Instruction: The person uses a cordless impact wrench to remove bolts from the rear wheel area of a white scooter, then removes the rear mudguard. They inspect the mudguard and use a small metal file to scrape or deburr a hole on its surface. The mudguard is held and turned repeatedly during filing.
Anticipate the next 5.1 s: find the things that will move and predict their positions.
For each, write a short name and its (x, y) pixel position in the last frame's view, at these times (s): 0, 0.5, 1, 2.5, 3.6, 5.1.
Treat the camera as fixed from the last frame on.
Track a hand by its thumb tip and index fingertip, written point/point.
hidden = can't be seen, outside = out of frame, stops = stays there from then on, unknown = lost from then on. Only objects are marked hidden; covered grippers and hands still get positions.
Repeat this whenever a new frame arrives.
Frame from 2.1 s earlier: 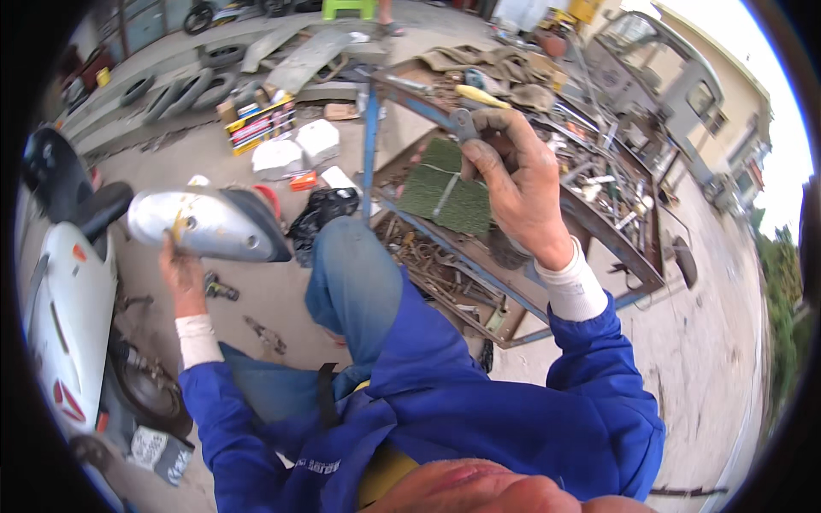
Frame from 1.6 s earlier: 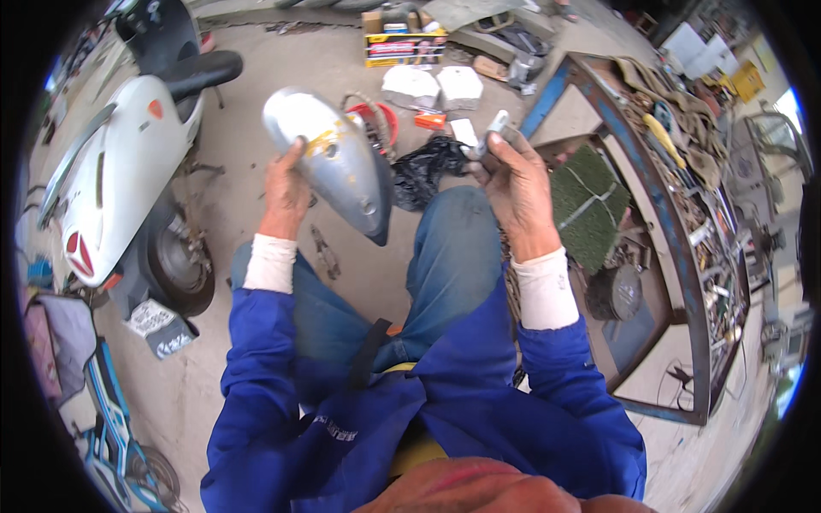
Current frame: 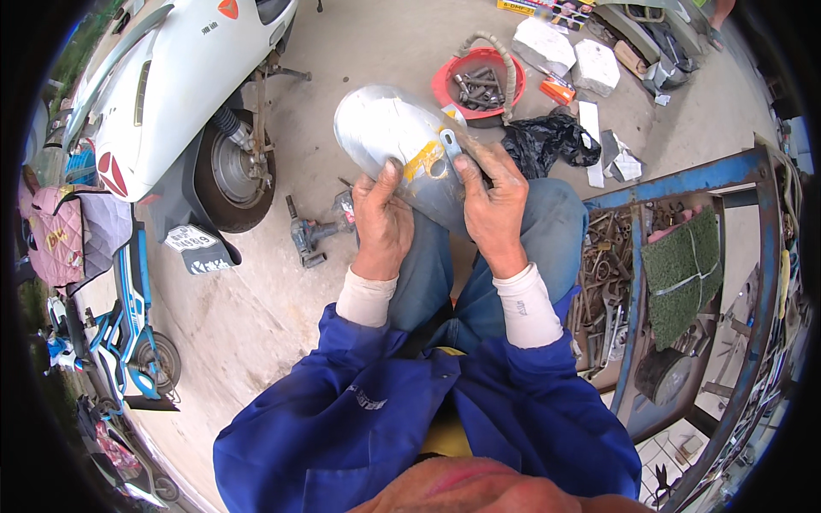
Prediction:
silver and black mudguard cover: (407, 149) (412, 146) (410, 145) (488, 155) (535, 176) (537, 174)
small flat metal scraping tool: (453, 149) (452, 144) (448, 144) (587, 168) (580, 181) (580, 180)
left hand: (387, 160)/(395, 141) (391, 154)/(403, 141) (386, 154)/(398, 139) (427, 173)/(456, 123) (449, 174)/(479, 133) (453, 176)/(481, 135)
right hand: (459, 161)/(460, 137) (454, 161)/(454, 136) (453, 160)/(454, 135) (586, 185)/(599, 164) (577, 199)/(590, 179) (572, 199)/(582, 181)

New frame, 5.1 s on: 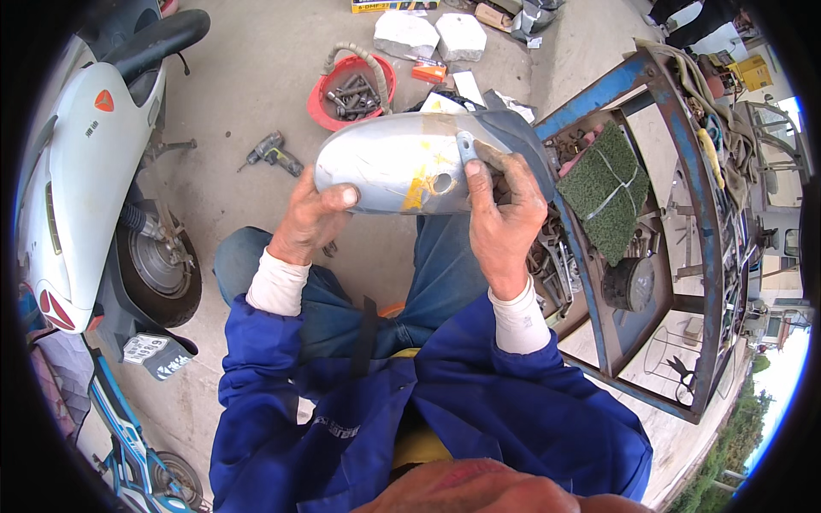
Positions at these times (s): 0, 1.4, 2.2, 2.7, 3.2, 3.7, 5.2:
small flat metal scraping tool: (468, 150) (442, 152) (441, 151) (441, 150) (435, 157) (444, 155) (480, 172)
left hand: (348, 194)/(363, 144) (350, 196)/(362, 141) (352, 196)/(363, 142) (355, 196)/(370, 145) (354, 195)/(366, 143) (352, 195)/(366, 144) (341, 157)/(365, 132)
right hand: (467, 170)/(471, 150) (446, 170)/(450, 147) (448, 166)/(451, 145) (449, 166)/(452, 144) (445, 171)/(449, 150) (443, 176)/(446, 154) (457, 174)/(467, 146)

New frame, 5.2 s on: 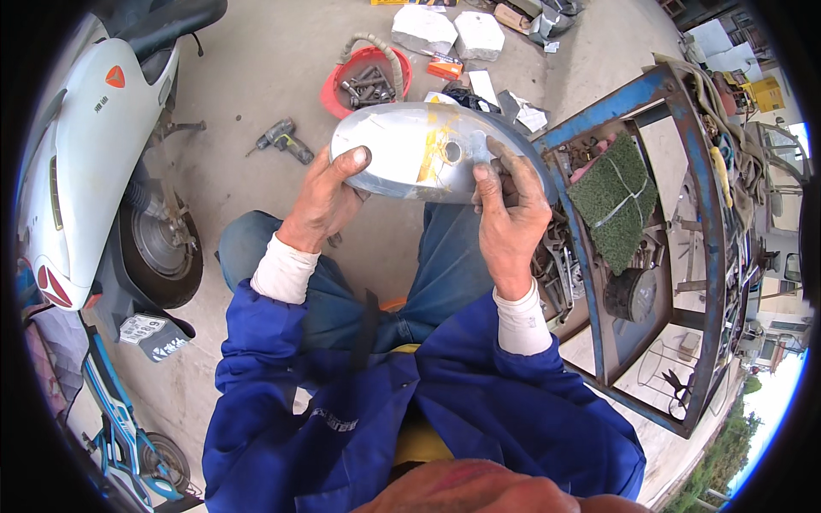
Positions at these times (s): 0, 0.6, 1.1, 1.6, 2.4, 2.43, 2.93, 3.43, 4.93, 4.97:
small flat metal scraping tool: (495, 171) (460, 179) (450, 176) (444, 171) (449, 173) (447, 175) (433, 183) (440, 191) stops
left hand: (356, 146)/(380, 122) (354, 136)/(380, 125) (357, 136)/(384, 130) (359, 143)/(385, 130) (361, 142)/(387, 128) (361, 142)/(388, 128) (361, 142)/(387, 129) (362, 143)/(388, 128) (372, 169)/(386, 135) (372, 170)/(385, 135)
right hand: (472, 171)/(483, 144) (450, 193)/(472, 172) (448, 189)/(464, 168) (438, 187)/(453, 164) (441, 191)/(458, 168) (440, 192)/(457, 172) (432, 195)/(449, 190) (432, 198)/(441, 178) (433, 203)/(444, 190) (433, 204)/(444, 190)

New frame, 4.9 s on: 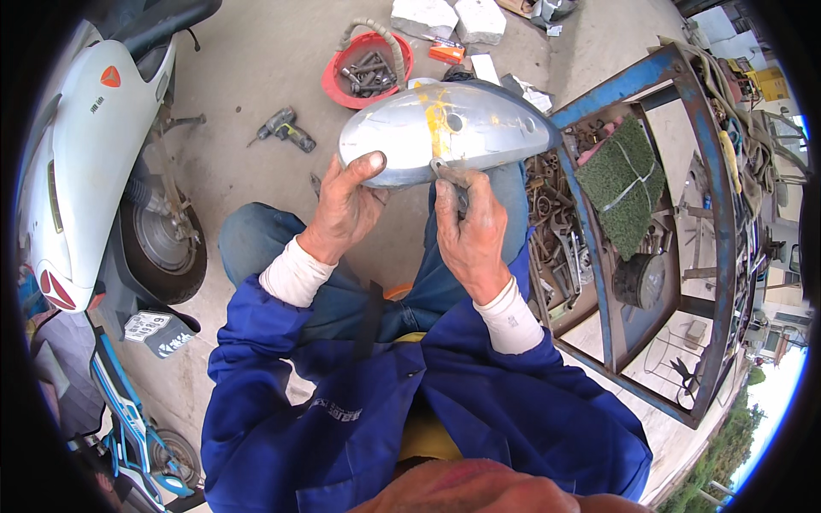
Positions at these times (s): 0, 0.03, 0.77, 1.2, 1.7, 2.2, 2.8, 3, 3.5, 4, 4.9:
silver and black mudguard cover: (446, 130) (447, 130) (447, 131) (448, 130) (448, 130) (447, 130) (447, 132) (447, 130) (448, 131) (447, 131) (437, 102)
small flat metal scraping tool: (445, 173) (446, 173) (448, 174) (447, 169) (447, 169) (446, 167) (445, 170) (445, 171) (448, 169) (447, 170) (504, 149)
left hand: (376, 153)/(389, 119) (376, 154)/(389, 119) (378, 153)/(392, 121) (380, 153)/(393, 121) (380, 154)/(393, 121) (379, 154)/(391, 120) (379, 156)/(391, 120) (381, 156)/(391, 120) (381, 155)/(395, 124) (380, 156)/(391, 121) (341, 163)/(354, 109)

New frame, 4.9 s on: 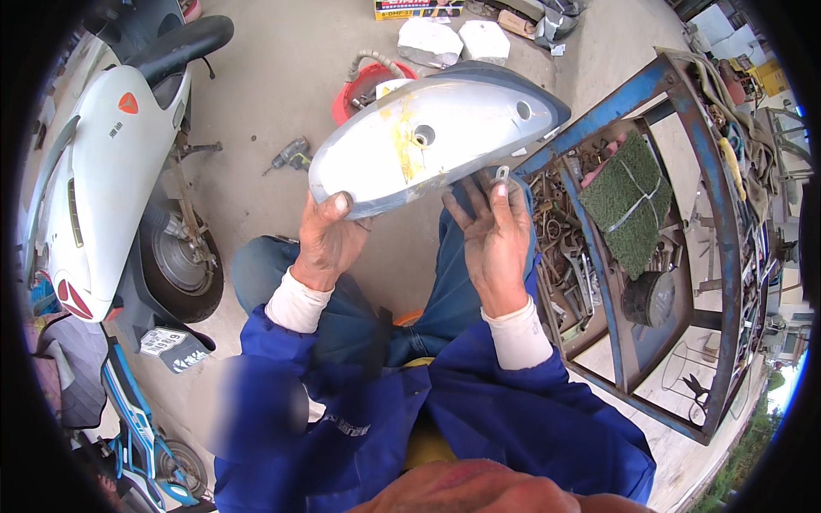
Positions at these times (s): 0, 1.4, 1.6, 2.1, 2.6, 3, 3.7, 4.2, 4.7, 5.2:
silver and black mudguard cover: (432, 136) (390, 121) (374, 106) (345, 98) (345, 100) (347, 98) (356, 78) (365, 71) (355, 71) (352, 72)
small flat metal scraping tool: (502, 177) (470, 81) (447, 99) (417, 123) (398, 123) (401, 120) (424, 108) stops
left hand: (342, 199)/(356, 145) (338, 131)/(371, 125) (321, 119)/(358, 105) (301, 120)/(333, 102) (299, 122)/(329, 108) (300, 119)/(332, 108) (326, 124)/(353, 97) (351, 140)/(379, 106) (368, 146)/(386, 106) (364, 143)/(383, 104)
right hand: (503, 184)/(491, 170) (467, 84)/(462, 78) (455, 99)/(448, 98) (412, 124)/(416, 113) (398, 124)/(406, 113) (401, 122)/(407, 111) (425, 112)/(430, 102) stops

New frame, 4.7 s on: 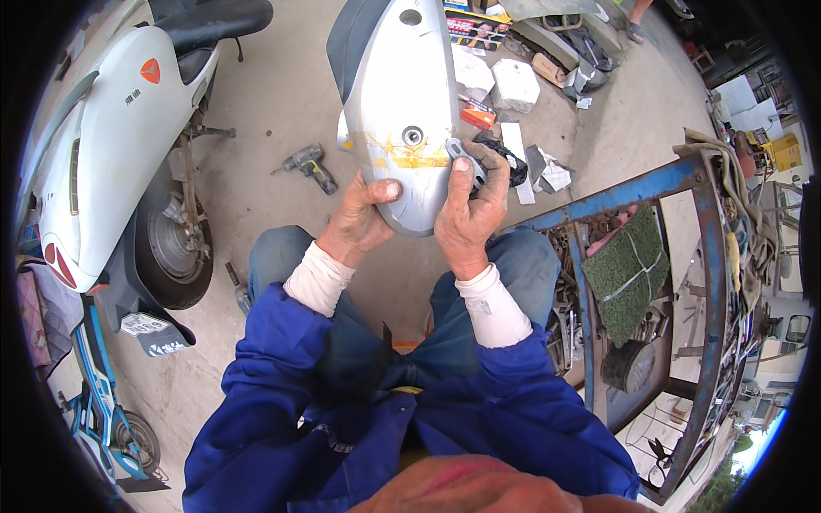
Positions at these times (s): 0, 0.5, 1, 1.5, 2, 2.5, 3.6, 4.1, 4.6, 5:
left hand: (397, 186)/(419, 145) (393, 182)/(417, 142) (392, 181)/(416, 142) (387, 175)/(411, 141) stops

